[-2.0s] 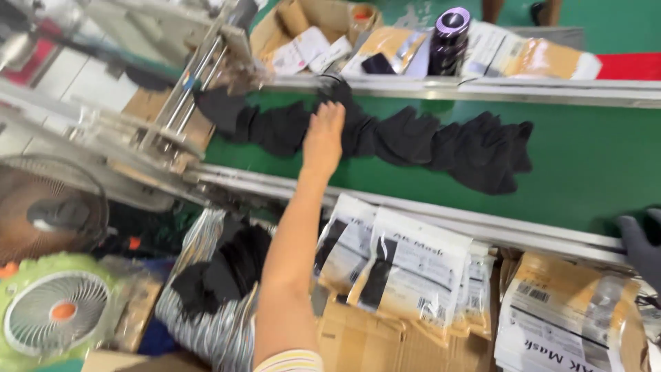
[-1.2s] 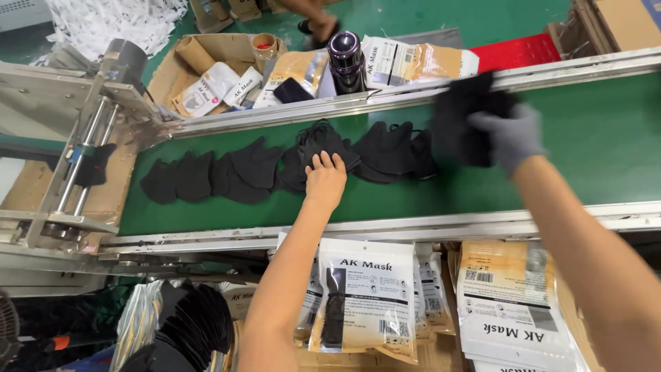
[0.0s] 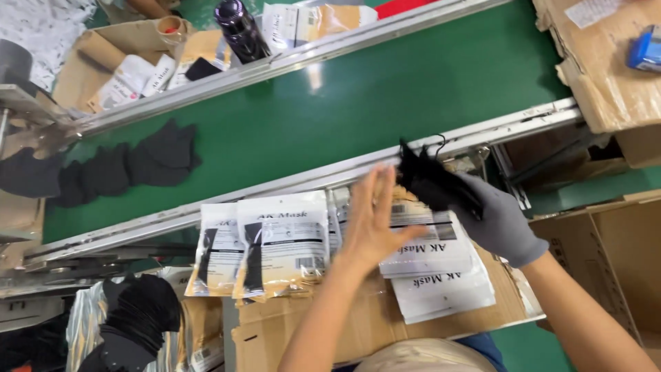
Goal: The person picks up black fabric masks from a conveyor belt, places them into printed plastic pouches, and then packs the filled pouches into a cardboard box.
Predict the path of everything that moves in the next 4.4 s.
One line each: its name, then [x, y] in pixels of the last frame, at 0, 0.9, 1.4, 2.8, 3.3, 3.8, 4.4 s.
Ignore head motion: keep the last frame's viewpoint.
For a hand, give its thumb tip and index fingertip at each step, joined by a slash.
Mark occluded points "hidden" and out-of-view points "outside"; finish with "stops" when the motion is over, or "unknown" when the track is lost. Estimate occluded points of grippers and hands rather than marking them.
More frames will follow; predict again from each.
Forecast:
bunch of black fabric masks: [439, 184] [451, 190] [467, 187] [513, 261] [403, 287] hidden hidden
printed AK Mask plastic pouch: [423, 231] [423, 231] [436, 224] [451, 258] [455, 315] [435, 305] [232, 254]
left hand: [427, 231]/[391, 164] [410, 240]/[409, 213] [435, 259]/[441, 247] [506, 303]/[504, 279] [488, 311]/[488, 309] [467, 279]/[462, 275] [216, 213]/[206, 218]
right hand: [443, 210]/[449, 165] [452, 225]/[443, 188] [475, 218]/[466, 184] [495, 326]/[488, 302] [464, 337]/[451, 316] [476, 286]/[466, 272] [334, 263]/[302, 222]

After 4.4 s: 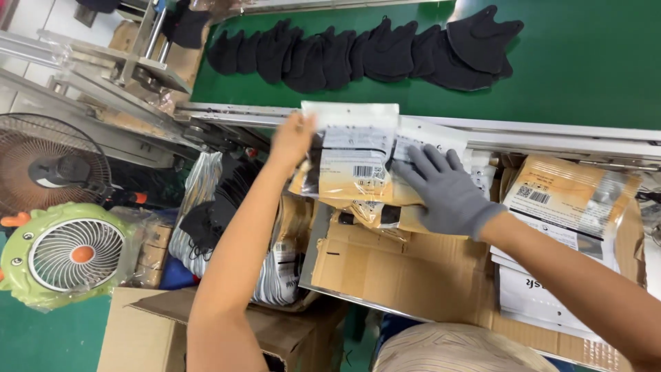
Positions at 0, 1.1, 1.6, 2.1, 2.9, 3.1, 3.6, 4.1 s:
printed AK Mask plastic pouch: [349, 152] [433, 142] stops
bunch of black fabric masks: [372, 54] [372, 54] [470, 8] [529, 19] [525, 35] [600, 16] outside [595, 191]
left hand: [319, 119]/[305, 122] [329, 130]/[297, 107] [338, 94]/[331, 56] [431, 104]/[422, 54] [475, 86]/[487, 48] [462, 60]/[480, 16] [549, 184]/[540, 101] [511, 233]/[546, 154]

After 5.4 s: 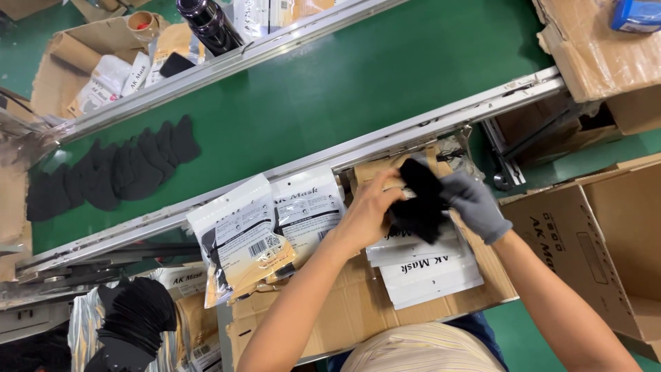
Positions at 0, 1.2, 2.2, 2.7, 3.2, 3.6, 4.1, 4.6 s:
bunch of black fabric masks: [420, 202] [438, 165] [451, 237] [423, 224] hidden hidden hidden hidden
printed AK Mask plastic pouch: [411, 217] [411, 217] [400, 204] [435, 220] [445, 266] [434, 283] [385, 268] [382, 270]
left hand: [387, 220]/[399, 189] [404, 242]/[407, 212] [427, 216]/[428, 204] [441, 268]/[439, 234] [439, 255]/[443, 253] [432, 224]/[432, 224] [396, 213]/[389, 216] [404, 220]/[399, 221]
right hand: [451, 192]/[449, 181] [444, 195]/[432, 155] [453, 235]/[447, 224] [419, 264]/[416, 255] [433, 282]/[428, 267] [469, 268]/[463, 267] [441, 235]/[435, 203] [434, 250]/[427, 231]

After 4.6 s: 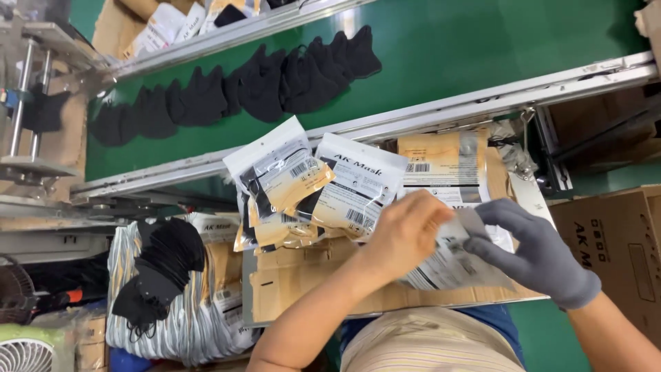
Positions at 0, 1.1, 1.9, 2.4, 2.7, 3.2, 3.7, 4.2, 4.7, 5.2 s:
printed AK Mask plastic pouch: [278, 167] [288, 174] [275, 198] [289, 209] [286, 219] [261, 219] hidden hidden hidden hidden
printed AK Mask plastic pouch: [446, 253] [372, 178] [357, 191] [353, 184] [354, 197] [341, 200] outside outside outside hidden
stack of filled AK Mask pouches: [322, 191] [322, 191] [306, 217] [313, 216] [319, 221] [314, 216] outside outside outside hidden
bunch of black fabric masks: [274, 83] [274, 83] [274, 83] [274, 83] [274, 83] [274, 83] [274, 83] [274, 83] [274, 83] [564, 27]
left hand: [443, 211]/[436, 212] [282, 192]/[241, 174] [268, 218]/[238, 182] [279, 217]/[272, 217] [280, 236]/[276, 223] [283, 247]/[280, 221] unknown
right hand: [469, 247]/[463, 227] [389, 185]/[377, 185] [369, 191]/[362, 190] [359, 188]/[356, 188] [362, 197]/[358, 179] [357, 209]/[354, 190] outside outside outside [591, 47]/[615, 31]

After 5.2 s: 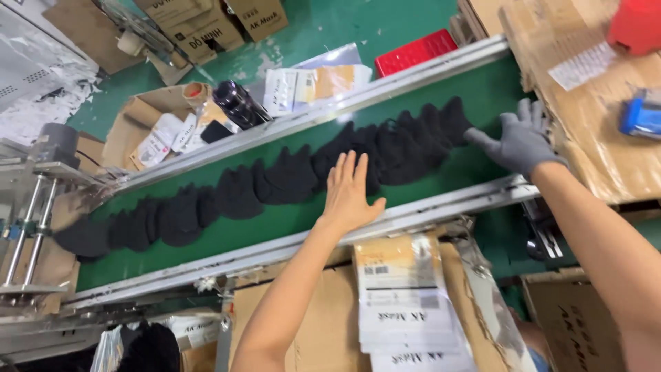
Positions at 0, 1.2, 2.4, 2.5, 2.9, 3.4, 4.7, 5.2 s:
bunch of black fabric masks: [387, 150] [268, 191] [323, 280] [337, 285] [354, 287] [361, 301] [392, 287] [406, 353]
printed AK Mask plastic pouch: [401, 284] [401, 284] [401, 284] [401, 284] [401, 284] [401, 284] [402, 287] [376, 285]
left hand: [384, 197]/[365, 154] [266, 218]/[244, 190] [323, 297]/[328, 277] [332, 307]/[320, 274] [361, 321]/[343, 253] [353, 330]/[337, 262] [394, 328]/[395, 321] [384, 298]/[385, 298]
right hand: [469, 139]/[493, 122] [295, 191]/[324, 154] [317, 338]/[332, 265] [350, 311]/[349, 269] [357, 328]/[375, 252] [369, 323]/[376, 262] [412, 309]/[395, 261] [429, 345]/[426, 321]

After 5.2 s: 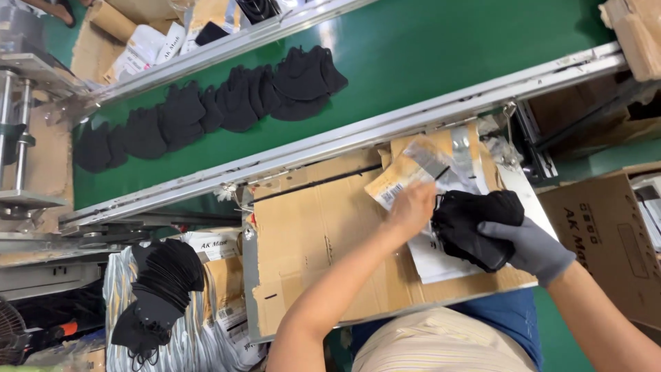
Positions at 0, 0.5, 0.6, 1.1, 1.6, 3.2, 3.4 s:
bunch of black fabric masks: [475, 227] [468, 232] [478, 210] hidden hidden hidden hidden
printed AK Mask plastic pouch: [418, 184] [417, 217] [424, 210] [420, 284] [408, 258] [298, 255] [298, 255]
bunch of black fabric masks: [222, 105] [222, 105] [222, 105] [222, 105] [222, 105] [341, 85] [341, 82]
left hand: [431, 192]/[431, 193] [456, 227]/[455, 203] [465, 241]/[460, 213] [467, 267]/[463, 265] [407, 219]/[408, 216] [290, 128]/[276, 97] [284, 105]/[275, 81]
right hand: [485, 227]/[475, 210] [463, 235]/[456, 220] [467, 238]/[465, 219] [435, 296]/[429, 284] [435, 231]/[428, 199] [520, 76]/[525, 91] [500, 45]/[521, 62]

